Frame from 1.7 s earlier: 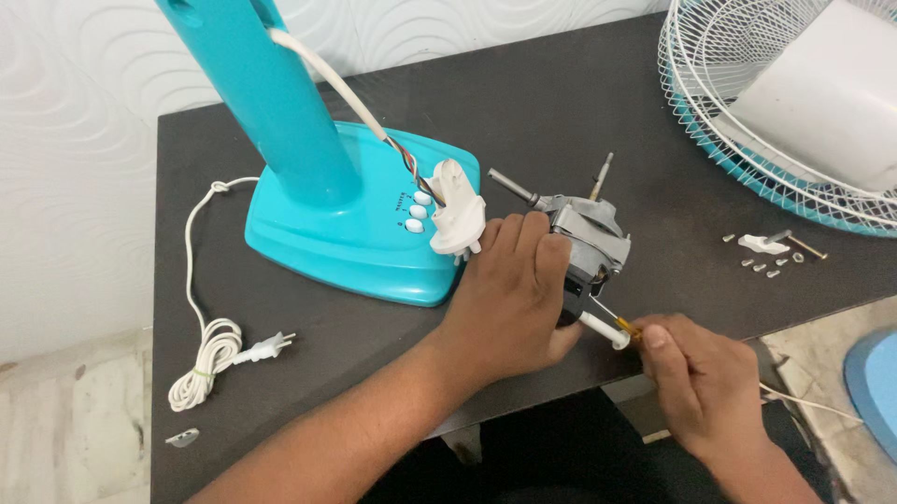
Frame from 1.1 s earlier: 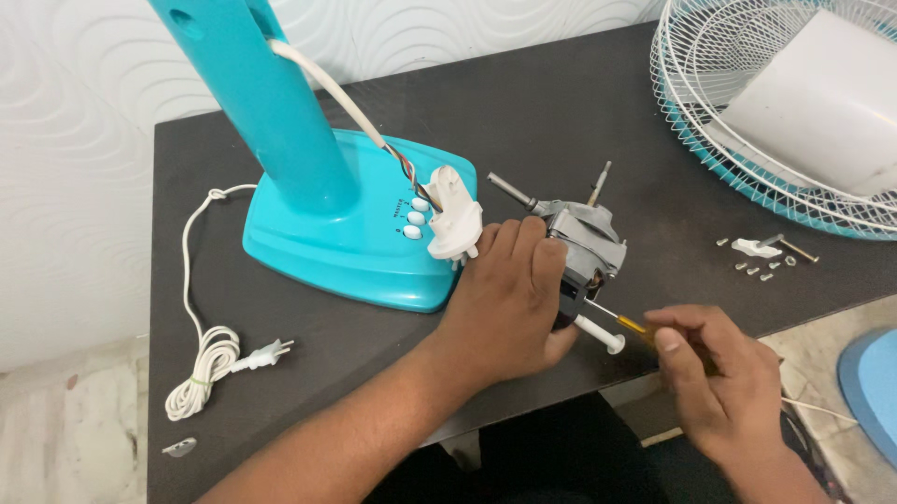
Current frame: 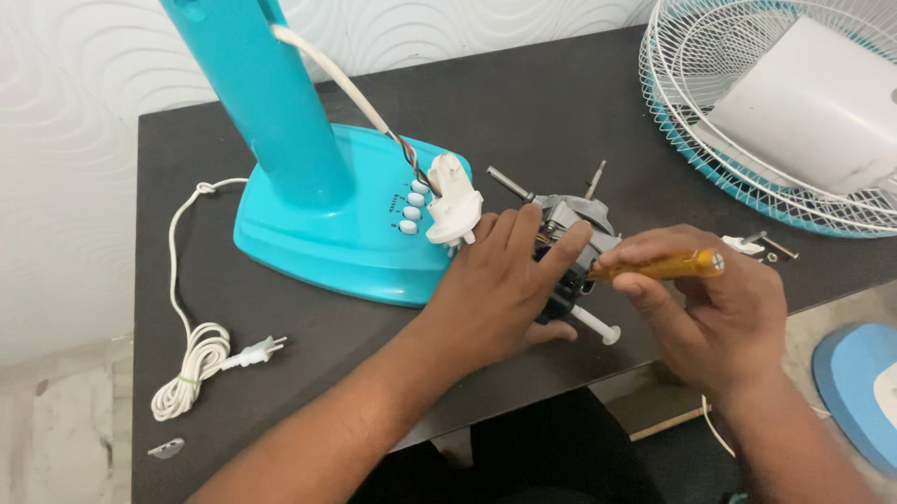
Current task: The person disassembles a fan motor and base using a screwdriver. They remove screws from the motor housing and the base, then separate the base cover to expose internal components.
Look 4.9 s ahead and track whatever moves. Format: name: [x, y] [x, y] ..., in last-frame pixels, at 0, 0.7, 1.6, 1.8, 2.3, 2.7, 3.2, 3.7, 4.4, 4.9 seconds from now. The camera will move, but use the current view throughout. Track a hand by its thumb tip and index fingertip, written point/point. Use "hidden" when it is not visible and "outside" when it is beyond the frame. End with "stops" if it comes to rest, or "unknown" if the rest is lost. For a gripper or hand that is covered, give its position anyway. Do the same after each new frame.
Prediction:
yellow-handled screwdriver: [659, 267] [636, 236] [586, 219] [600, 219] [605, 223] [599, 212] [704, 236] [653, 255] [626, 233] [640, 229]
grey metal fan motor: [572, 244] [561, 241] [552, 237] [553, 236] [550, 236] [553, 235] [566, 237] [561, 238] stops
left hand: [567, 338]/[581, 228] [575, 339]/[572, 214] [571, 334]/[556, 239] [570, 333]/[561, 238] [568, 335]/[563, 236] [573, 333]/[560, 232] [570, 337]/[577, 227] stops
right hand: [619, 279]/[621, 254] [595, 254]/[601, 238] [562, 257]/[577, 240] [573, 249]/[578, 240] [579, 252]/[577, 254] [574, 243]/[580, 258] [716, 233]/[693, 232] [627, 276]/[628, 241] [588, 259]/[600, 235] [614, 255]/[602, 229]

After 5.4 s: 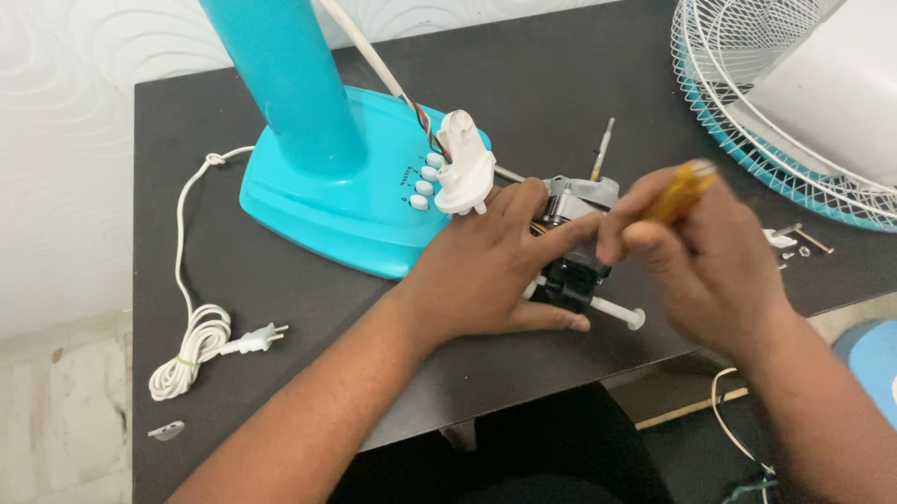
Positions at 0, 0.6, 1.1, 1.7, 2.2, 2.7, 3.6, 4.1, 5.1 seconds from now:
yellow-handled screwdriver: [670, 204] [643, 272] [644, 275] [660, 269] [757, 283] outside [883, 286] [864, 283] [724, 326]
small silver screw: hidden hidden hidden [610, 279] [710, 268] hidden hidden hidden [848, 261]
left hand: [584, 330]/[595, 221] [585, 333]/[597, 217] [582, 334]/[592, 214] [584, 327]/[591, 213] [584, 315]/[589, 205] [575, 315]/[591, 197] stops
right hand: [625, 230]/[633, 215] [598, 276]/[612, 290] [595, 280]/[608, 289] [613, 290]/[615, 286] [695, 279]/[712, 285] outside [822, 267]/[831, 260] [817, 275]/[822, 262] [668, 298]/[678, 284]

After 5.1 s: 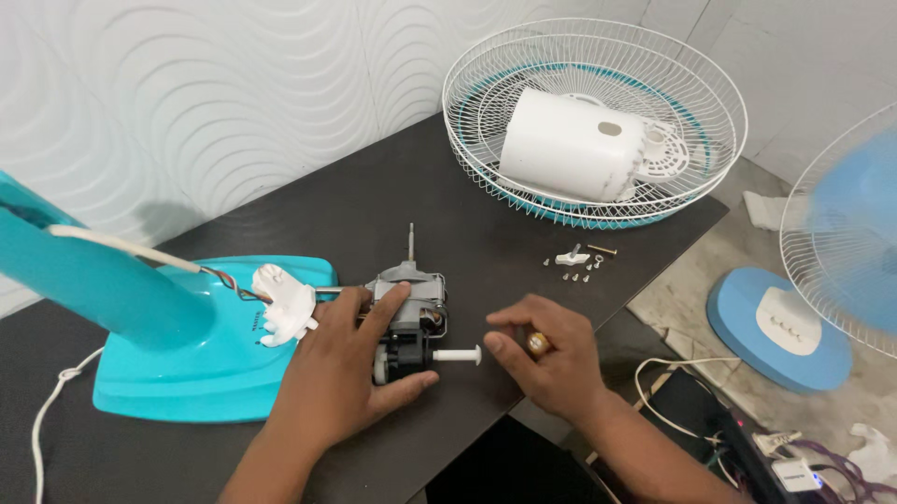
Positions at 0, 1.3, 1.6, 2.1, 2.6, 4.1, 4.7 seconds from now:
yellow-handled screwdriver: [538, 344] [496, 305] [487, 302] [476, 360] [470, 375] [471, 301] [462, 315]
grey metal fan motor: [409, 307] [420, 323] [419, 316] [416, 325] [404, 325] [400, 327] [411, 326]
black gearbox cover with white oscillation pin: [440, 356] [417, 365] [417, 357] [423, 360] [433, 361] [426, 337] [418, 349]
left hand: [428, 381]/[403, 281] [408, 395]/[393, 338] [405, 387]/[394, 339] [412, 397]/[400, 348] [424, 400]/[407, 352] [413, 390]/[419, 358] [416, 391]/[415, 365]
right hand: [492, 338]/[497, 323] [464, 324]/[475, 317] [458, 323]/[464, 312] [440, 384]/[449, 332] [431, 395]/[440, 329] [438, 318]/[438, 319] [441, 340]/[430, 322]

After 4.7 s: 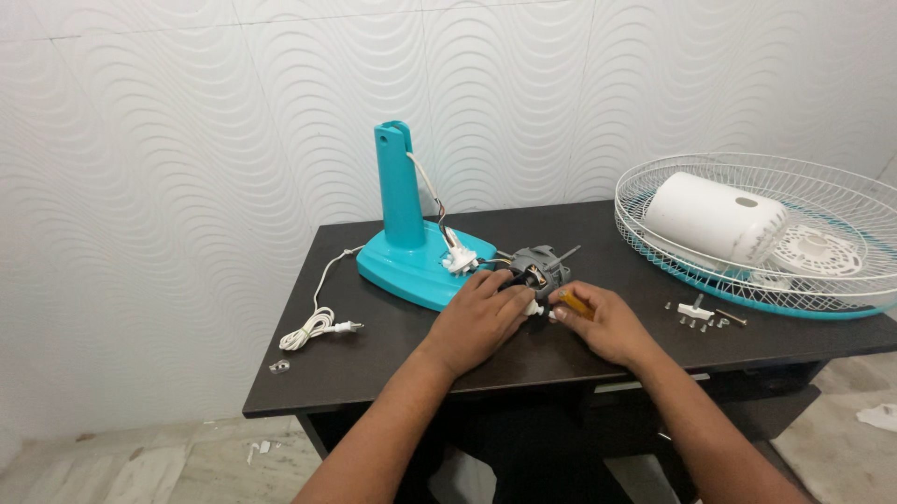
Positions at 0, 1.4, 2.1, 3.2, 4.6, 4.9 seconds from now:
yellow-handled screwdriver: [576, 304] [578, 303] [605, 291] [635, 270] [599, 301] [589, 311]
small cream plastic gear: hidden [503, 303] [514, 306] [600, 276] [640, 274] [640, 274]
left hand: [525, 318]/[532, 293] [505, 318]/[501, 294] [521, 321]/[507, 299] [549, 324]/[545, 300] [529, 320]/[521, 311] [548, 338]/[528, 317]
right hand: [554, 313]/[551, 302] [559, 311]/[558, 304] [571, 297]/[571, 297] [592, 279]/[606, 279] [583, 310]/[579, 294] [571, 325]/[573, 310]

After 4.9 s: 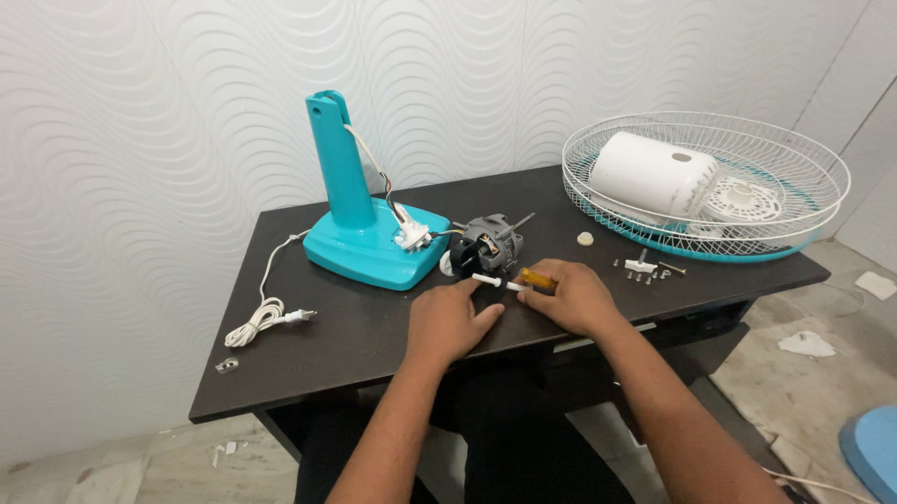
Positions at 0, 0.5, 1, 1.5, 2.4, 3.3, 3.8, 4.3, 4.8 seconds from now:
yellow-handled screwdriver: [538, 280] [540, 286] [541, 289] [543, 286] [537, 293] [540, 290] [542, 291] [581, 269] [582, 237]
black gearbox cover with white oscillation pin: [502, 284] [497, 282] [497, 289] [504, 282] [497, 294] [492, 286] [493, 285] [529, 244] [564, 231]
left hand: [500, 310]/[480, 292] [491, 296]/[480, 302] [492, 298]/[477, 311] [507, 305]/[493, 292] [505, 317]/[498, 279] [498, 301]/[488, 274] [497, 300]/[485, 274] [498, 299]/[482, 274] [502, 301]/[489, 286]
right hand: [522, 295]/[523, 280] [518, 309]/[522, 297] [517, 318]/[521, 297] [519, 305]/[516, 289] [516, 305]/[512, 292] [514, 308]/[512, 295] [517, 300]/[513, 295] [542, 273]/[540, 265] [557, 241]/[563, 259]

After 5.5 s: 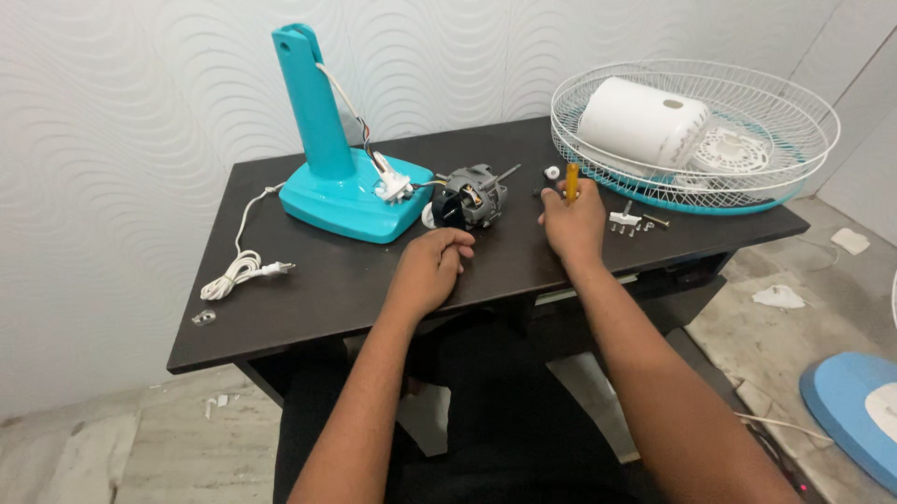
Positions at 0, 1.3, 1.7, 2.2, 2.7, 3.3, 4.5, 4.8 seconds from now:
yellow-handled screwdriver: [572, 183] [439, 220] [467, 211] [480, 188] [432, 148] [432, 159] [441, 144] [439, 142]
grey metal fan motor: [471, 197] [448, 183] [473, 187] [483, 169] [476, 179] [495, 175] stops
turquoise fan base with column: [339, 172] [339, 172] [333, 186] [341, 196] [340, 203] [344, 201] [322, 214] [315, 225]
white plastic neck bracket: [391, 182] [391, 182] [403, 190] [428, 185] [425, 155] [423, 160] [427, 177] [429, 182]
left hand: [451, 249]/[470, 239] [346, 170]/[313, 144] [346, 155]/[276, 129] [351, 164]/[298, 145] [352, 167]/[297, 147] [347, 159]/[304, 160] [328, 171]/[332, 199] [303, 169]/[314, 196]
right hand: [547, 188]/[561, 191] [415, 243]/[429, 180] [445, 220]/[461, 180] [457, 187]/[467, 158] [421, 163]/[432, 141] [414, 161]/[407, 174] [427, 145]/[428, 152] [424, 142]/[444, 163]

